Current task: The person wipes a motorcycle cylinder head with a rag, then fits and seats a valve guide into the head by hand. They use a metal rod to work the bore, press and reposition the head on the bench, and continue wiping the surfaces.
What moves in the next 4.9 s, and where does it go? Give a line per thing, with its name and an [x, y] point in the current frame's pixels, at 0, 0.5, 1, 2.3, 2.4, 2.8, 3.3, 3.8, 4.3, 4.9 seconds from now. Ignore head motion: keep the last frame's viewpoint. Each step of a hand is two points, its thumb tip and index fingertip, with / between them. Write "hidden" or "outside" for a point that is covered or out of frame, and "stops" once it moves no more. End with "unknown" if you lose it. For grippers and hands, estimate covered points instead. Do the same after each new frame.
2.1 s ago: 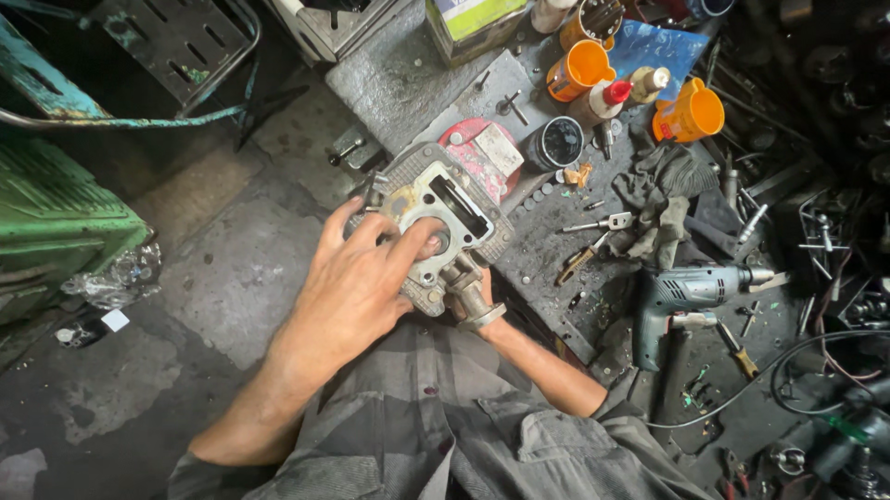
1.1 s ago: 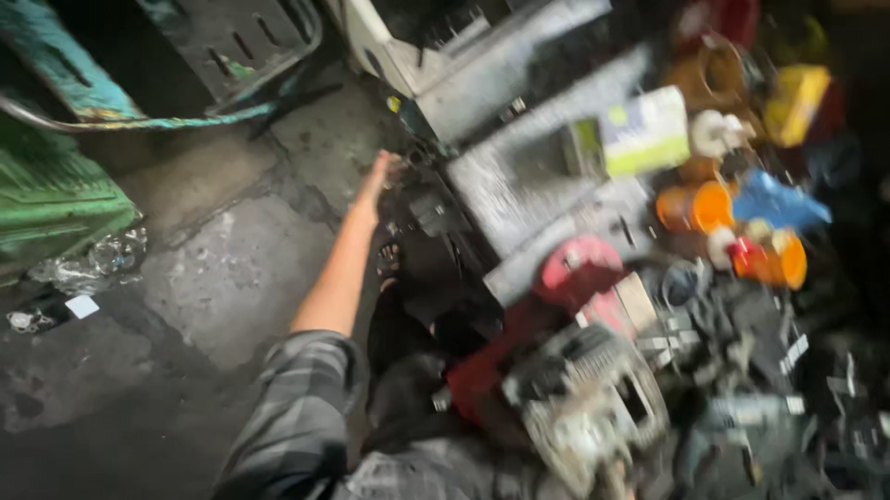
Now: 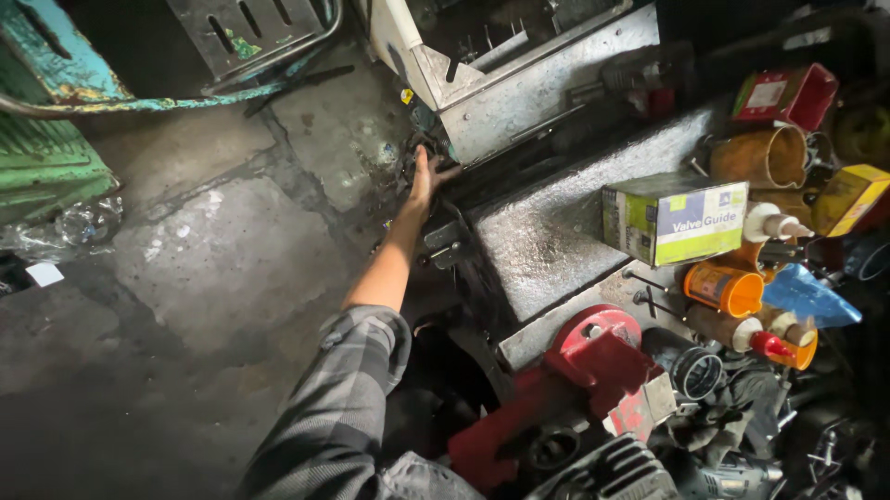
left hand: [422, 118]/[451, 133] [416, 261]/[472, 183] outside outside [488, 483]/[491, 442] [546, 374]/[550, 351] [542, 382]/[547, 356] [533, 380]/[542, 358] [545, 401]/[562, 368] [576, 425]/[598, 388]
right hand: [627, 415]/[624, 401] [547, 458]/[544, 438] [517, 412]/[512, 383] [525, 438]/[518, 411] [527, 442]/[520, 409] [546, 408]/[576, 377] [534, 422]/[577, 373] [543, 405]/[608, 370] [595, 388]/[666, 381] [567, 439]/[642, 417]

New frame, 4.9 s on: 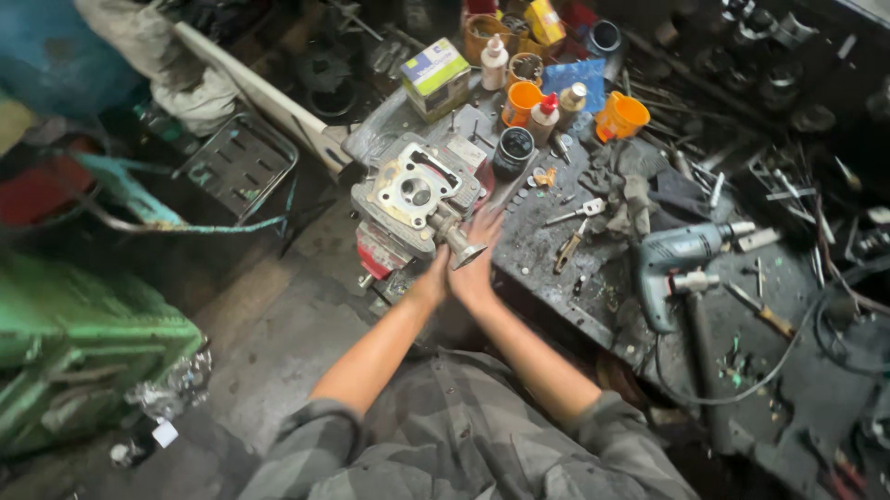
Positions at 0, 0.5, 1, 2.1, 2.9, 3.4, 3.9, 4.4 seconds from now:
left hand: [462, 225]/[478, 205] [459, 214]/[499, 209] [467, 220]/[502, 205] [466, 258]/[488, 263] [464, 258]/[488, 255] [466, 270]/[476, 270] [490, 298]/[488, 280] [488, 285]/[493, 279]
right hand: [439, 218]/[483, 181] [454, 237]/[474, 205] [445, 238]/[488, 211] [494, 203]/[532, 182] [464, 216]/[517, 191] [463, 211]/[525, 183] [472, 207]/[524, 178] [456, 234]/[496, 197]

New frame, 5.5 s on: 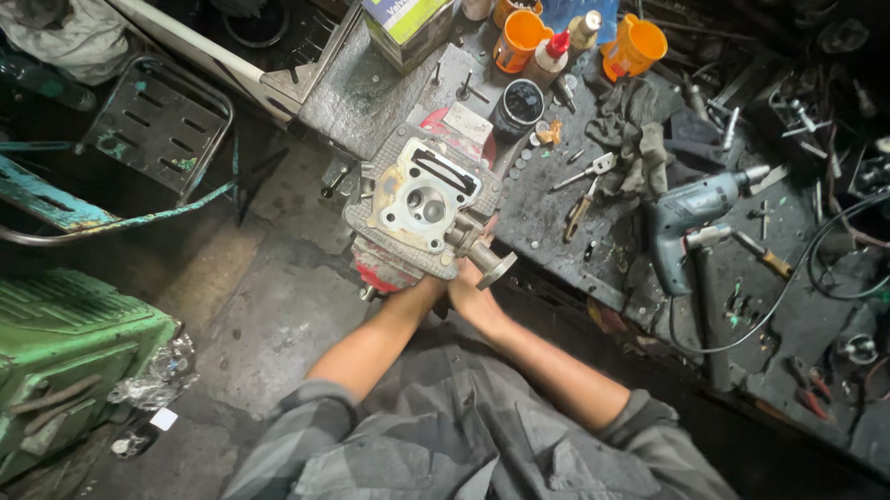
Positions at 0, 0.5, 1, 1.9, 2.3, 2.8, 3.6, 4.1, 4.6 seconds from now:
left hand: [465, 204]/[487, 194] [492, 257]/[490, 227] [476, 244]/[486, 230] [464, 220]/[483, 211] [467, 201]/[488, 189] [468, 211]/[490, 189] [465, 214]/[490, 182] [471, 201]/[498, 168] [452, 202]/[498, 193]
right hand: [453, 236]/[477, 202] [454, 229]/[488, 188] [450, 217]/[494, 172] [449, 225]/[499, 182] [452, 238]/[490, 203] [448, 234]/[469, 192] [454, 249]/[482, 208] [447, 249]/[484, 204] [460, 228]/[505, 190]

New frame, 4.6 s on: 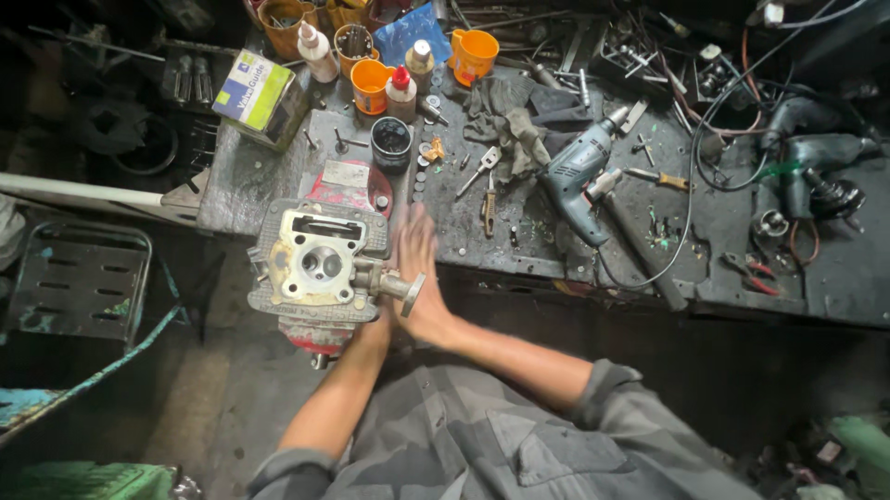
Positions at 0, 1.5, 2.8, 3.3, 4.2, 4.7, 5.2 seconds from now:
left hand: [373, 244]/[412, 219] [401, 268]/[419, 249] [416, 262]/[404, 230] [393, 265]/[407, 241] [386, 252]/[406, 230] [393, 262]/[405, 236] [394, 276]/[401, 252]
right hand: [385, 265]/[409, 216] [392, 225]/[406, 184] [378, 271]/[409, 216] [368, 254]/[406, 194] [370, 260]/[399, 204] [366, 251]/[403, 191] [361, 249]/[416, 179]

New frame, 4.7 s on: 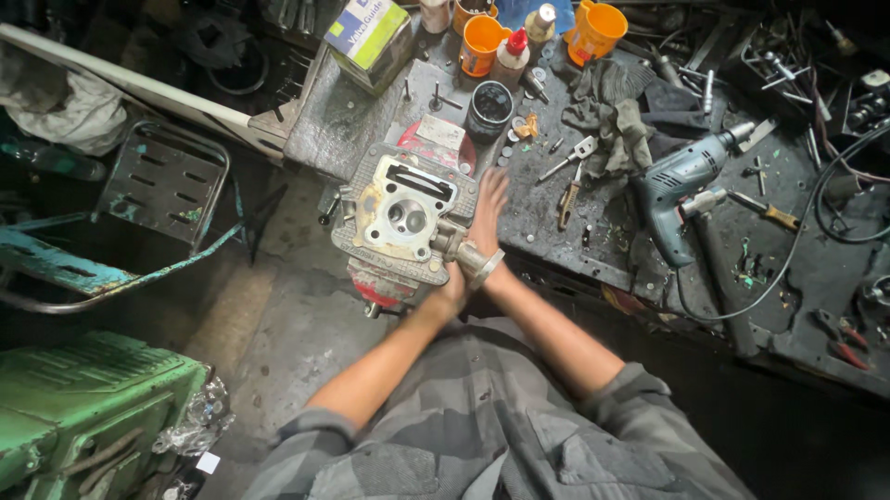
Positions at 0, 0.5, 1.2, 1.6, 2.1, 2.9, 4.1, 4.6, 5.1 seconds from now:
metal rod tool with yellowish-brown handle: [569, 197] [569, 197] [569, 197] [569, 197] [569, 197] [569, 197] [569, 197] [569, 202] [574, 223]
left hand: [458, 232]/[474, 209] [454, 246]/[465, 224] [450, 220]/[469, 200] [456, 241]/[480, 224] [449, 219]/[473, 196] [465, 248]/[483, 239] [468, 234]/[470, 215] [422, 358]/[445, 324] [361, 202]/[355, 181]
right hand: [436, 215]/[487, 163] [432, 212]/[504, 153] [448, 245]/[472, 203] [455, 220]/[495, 173] [438, 255]/[461, 201] [443, 194]/[501, 145] [445, 254]/[471, 212] [552, 198]/[573, 180] [579, 196]/[571, 202]

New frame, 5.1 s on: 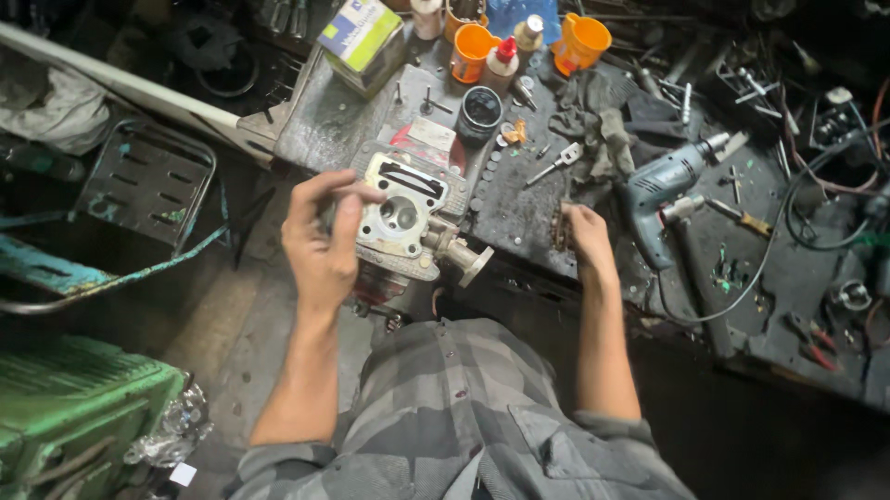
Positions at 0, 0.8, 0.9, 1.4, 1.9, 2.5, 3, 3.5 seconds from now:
metal rod tool with yellowish-brown handle: [560, 226] [461, 227] [461, 226] [467, 233] [472, 237] [487, 222] [493, 211] [501, 193]
left hand: [352, 197]/[347, 176] [468, 243]/[392, 163] [467, 236]/[390, 160] [456, 234]/[398, 156] [461, 232]/[400, 155] [461, 219]/[421, 154] [468, 216]/[431, 163] [476, 206]/[423, 148]
right hand: [565, 201]/[557, 207] [456, 244]/[456, 221] [456, 245]/[458, 224] [454, 246]/[476, 245] [460, 251]/[480, 246] [465, 233]/[493, 235] [467, 227]/[506, 225] [473, 221]/[512, 211]

